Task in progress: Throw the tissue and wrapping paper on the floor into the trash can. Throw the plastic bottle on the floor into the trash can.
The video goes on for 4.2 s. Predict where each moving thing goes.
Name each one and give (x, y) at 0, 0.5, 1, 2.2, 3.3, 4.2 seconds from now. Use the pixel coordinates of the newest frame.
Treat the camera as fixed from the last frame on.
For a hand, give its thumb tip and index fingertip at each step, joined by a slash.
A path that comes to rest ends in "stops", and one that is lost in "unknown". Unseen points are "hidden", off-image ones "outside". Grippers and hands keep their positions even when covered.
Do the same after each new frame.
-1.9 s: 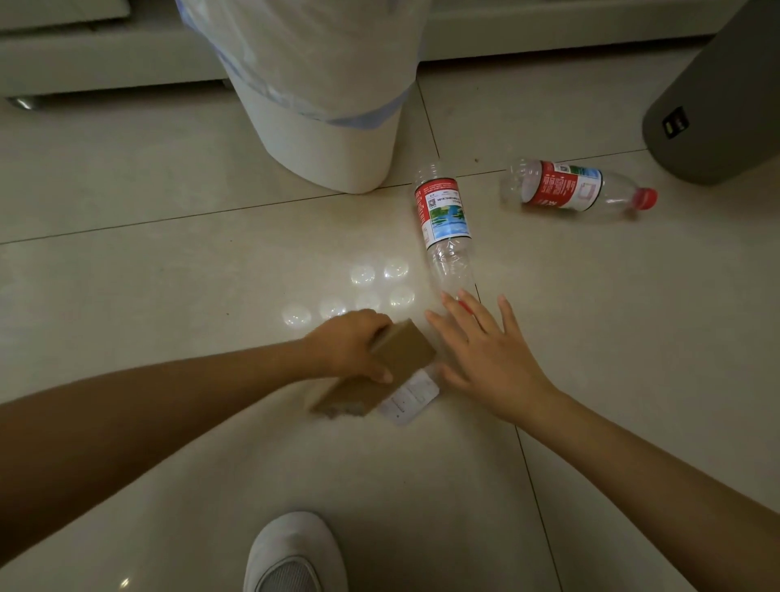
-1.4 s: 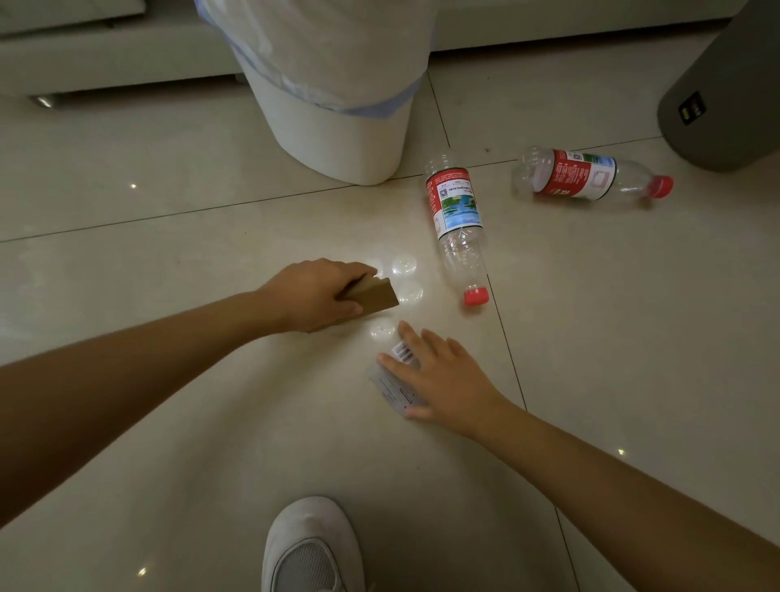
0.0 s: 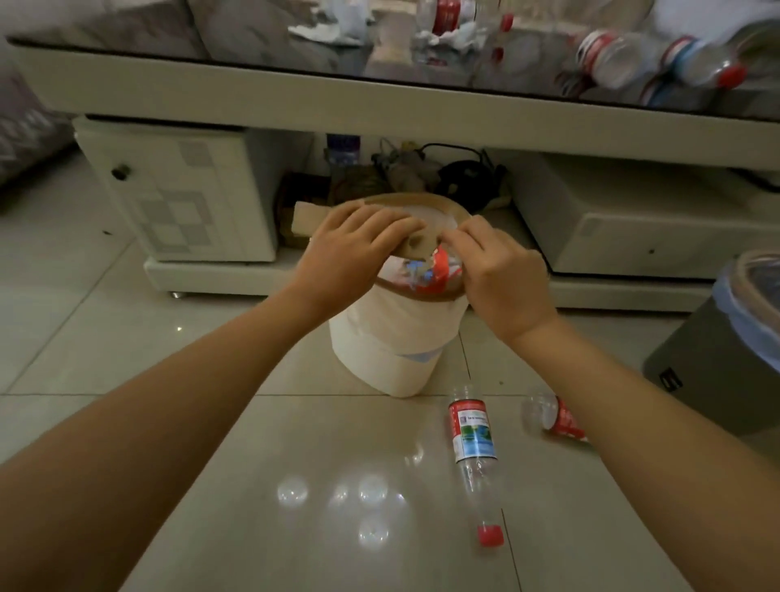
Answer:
brown cardboard piece: (366, 228) (356, 227) (380, 258) (386, 266) stops
white paper wrapper with barcode: hidden (422, 254) (428, 269) hidden hidden hidden
clear plastic bottle with red cap: (477, 458) (477, 458) (477, 458) (477, 458) (527, 429) (753, 262)
clear plastic bottle with red cap: (563, 417) (563, 417) (563, 417) (563, 417) (592, 486) (748, 280)
left hand: (395, 260)/(413, 220) (414, 254)/(410, 196) (381, 255)/(397, 243) (437, 448)/(507, 438) (565, 414)/(518, 390) outside/(752, 217)
right hand: (448, 261)/(450, 240) (432, 246)/(425, 247) (436, 278)/(428, 257) (602, 505)/(583, 460) (589, 499)/(621, 455) outside

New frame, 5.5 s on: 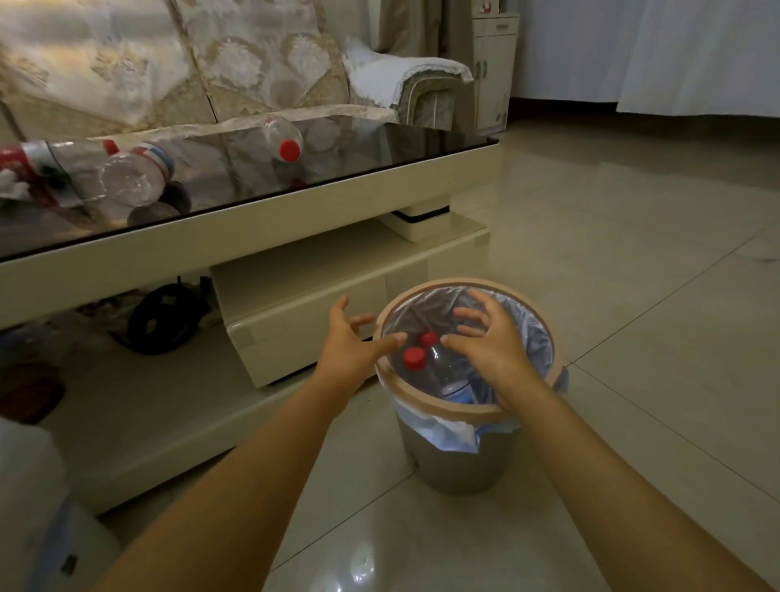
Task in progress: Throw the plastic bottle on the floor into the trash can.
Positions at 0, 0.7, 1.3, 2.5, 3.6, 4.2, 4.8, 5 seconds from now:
clear plastic bottle with red cap: (138, 173) (138, 173) (138, 173) (137, 112) (112, 99) (107, 86) (49, 64) (33, 74)
clear plastic bottle with red cap: (282, 138) (282, 138) (282, 138) (252, 116) (252, 143) (217, 113) (172, 98) (168, 99)
left hand: (407, 336)/(350, 294) (207, 330)/(198, 292) (119, 105)/(100, 109) (159, 131)/(140, 124) (151, 125)/(130, 120) (155, 128)/(133, 120) (133, 130)/(91, 91) (120, 148)/(78, 100)
right hand: (442, 339)/(463, 292) (295, 293)/(287, 252) (230, 212)/(224, 176) (242, 136)/(253, 104) (253, 122)/(239, 126) (204, 122)/(250, 111) (180, 124)/(225, 102) (184, 132)/(225, 104)

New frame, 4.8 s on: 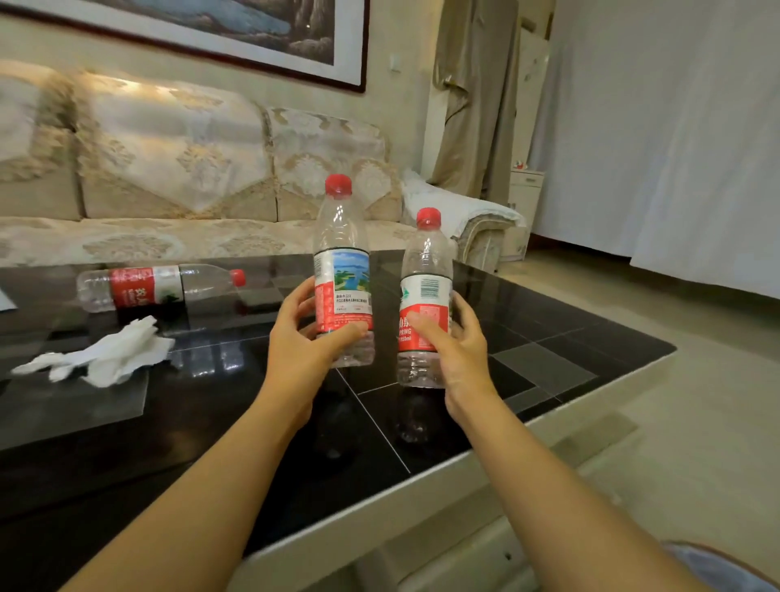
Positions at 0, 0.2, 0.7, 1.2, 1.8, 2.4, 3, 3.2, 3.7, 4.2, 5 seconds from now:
clear plastic bottle with red cap: (342, 273) (374, 317) outside outside outside outside hidden hidden hidden hidden hidden
clear plastic bottle with red cap: (425, 300) (466, 328) (779, 470) outside outside outside hidden hidden hidden hidden hidden
crumpled white tissue: (112, 353) (112, 353) (112, 353) (112, 353) (112, 353) (112, 353) (112, 353) (112, 353) (49, 357) outside hidden
left hand: (366, 326)/(324, 274) (384, 372)/(340, 303) (734, 526)/(660, 420) outside/(698, 574) outside/(656, 533) (301, 496)/(275, 412) outside outside outside outside unknown
right hand: (410, 320)/(444, 291) (445, 350)/(472, 308) (709, 491)/(724, 399) outside/(766, 544) outside/(745, 557) (413, 536)/(391, 456) (37, 449)/(55, 361) (33, 412)/(54, 337) (9, 389)/(54, 367) outside outside

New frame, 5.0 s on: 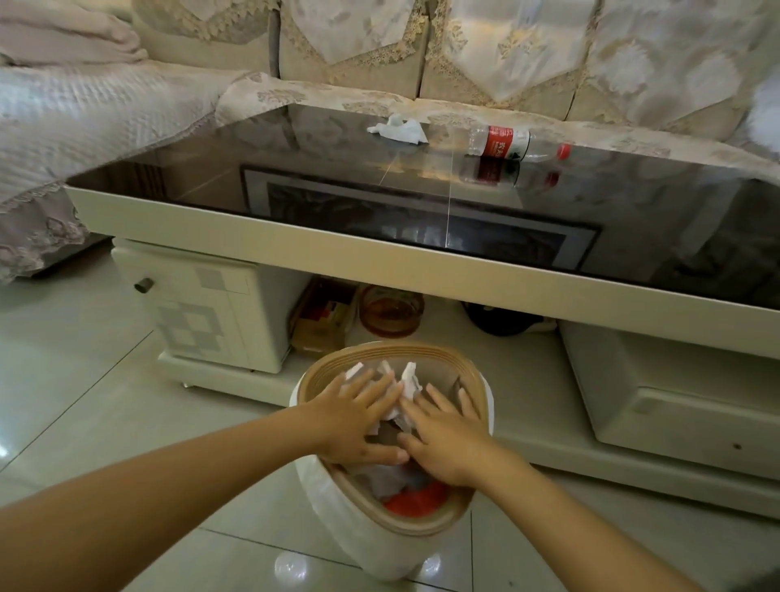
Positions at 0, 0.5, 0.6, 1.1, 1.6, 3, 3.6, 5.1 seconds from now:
clear plastic bottle with red cap: (517, 144) (517, 144) (517, 144) (517, 144) (517, 144) (501, 151) (489, 169) (670, 332)
crumpled white tissue: (400, 129) (400, 129) (400, 129) (400, 129) (400, 129) (412, 144) (419, 163) (369, 402)
left hand: (401, 454)/(402, 380) (400, 325)/(406, 283) (401, 274)/(406, 224) (411, 184)/(399, 126) (413, 142)/(398, 107) (414, 149)/(424, 147) (417, 171)/(425, 144) (488, 441)/(470, 430)
right hand: (401, 429)/(395, 384) (420, 329)/(425, 324) (431, 288)/(433, 266) (432, 193)/(447, 152) (424, 149)/(438, 122) (433, 142)/(448, 146) (470, 168)/(496, 142) (672, 425)/(737, 325)

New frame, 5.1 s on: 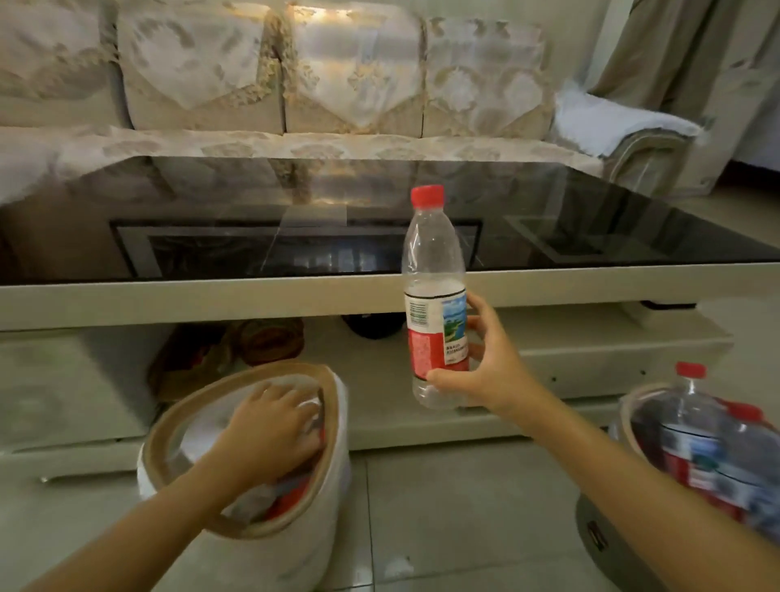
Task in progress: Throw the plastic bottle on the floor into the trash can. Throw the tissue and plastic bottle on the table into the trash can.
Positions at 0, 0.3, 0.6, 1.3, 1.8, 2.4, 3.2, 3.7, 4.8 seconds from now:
clear plastic bottle with red cap: (436, 305) (592, 318) (739, 379) (709, 457) (696, 466) (696, 466) (696, 466) (696, 466) hidden
crumpled white tissue: (213, 433) (277, 428) (277, 428) (277, 428) (277, 428) (277, 428) (277, 428) (277, 428) hidden
white trash can with liner: (250, 482) (250, 482) (250, 482) (250, 482) (250, 482) (250, 482) (308, 461) (297, 431) (297, 431)
gray trash can with blue liner: (670, 500) (670, 500) (670, 500) (670, 500) (670, 500) (670, 500) (495, 457) (489, 474) (489, 474)
left hand: (322, 435)/(316, 430) (427, 383)/(416, 376) (503, 407)/(507, 385) (498, 453)/(515, 425) (457, 456)/(481, 411) (378, 450)/(383, 379) (436, 426)/(437, 398) (472, 404)/(454, 395) unknown
right hand: (423, 377)/(453, 290) (564, 384)/(599, 317) (699, 424)/(766, 380) (699, 444)/(745, 405) (625, 473)/(600, 416) (446, 482)/(424, 419) (417, 459)/(415, 442) (503, 422)/(505, 402) unknown

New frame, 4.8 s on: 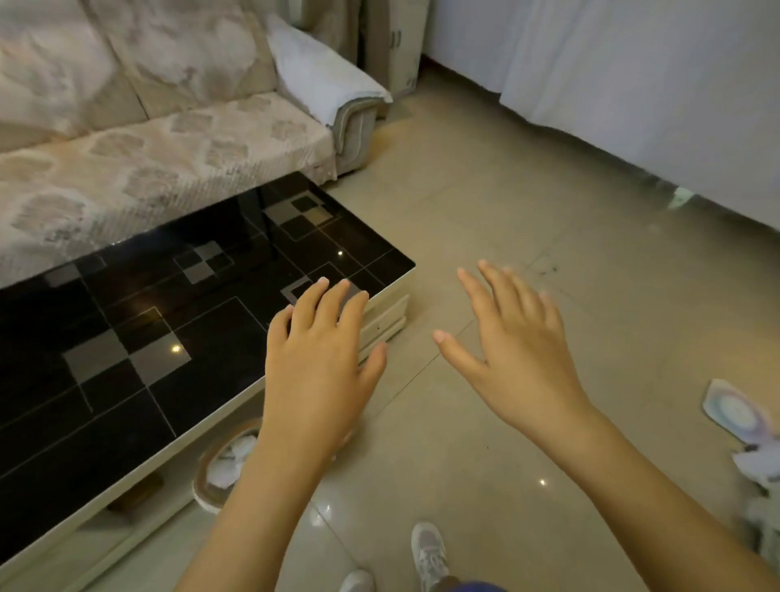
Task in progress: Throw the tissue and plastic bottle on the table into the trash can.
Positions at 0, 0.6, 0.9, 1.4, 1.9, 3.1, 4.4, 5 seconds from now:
left hand: (382, 343)/(359, 294) (601, 256)/(586, 203) (685, 215)/(663, 177) (659, 141)/(643, 116) (650, 84)/(638, 65) (582, 19)/(573, 10) outside outside
right hand: (441, 325)/(464, 261) (684, 254)/(720, 206) (767, 209)/outside (714, 142)/(725, 118) (693, 81)/(702, 64) (610, 14)/(613, 2) outside outside

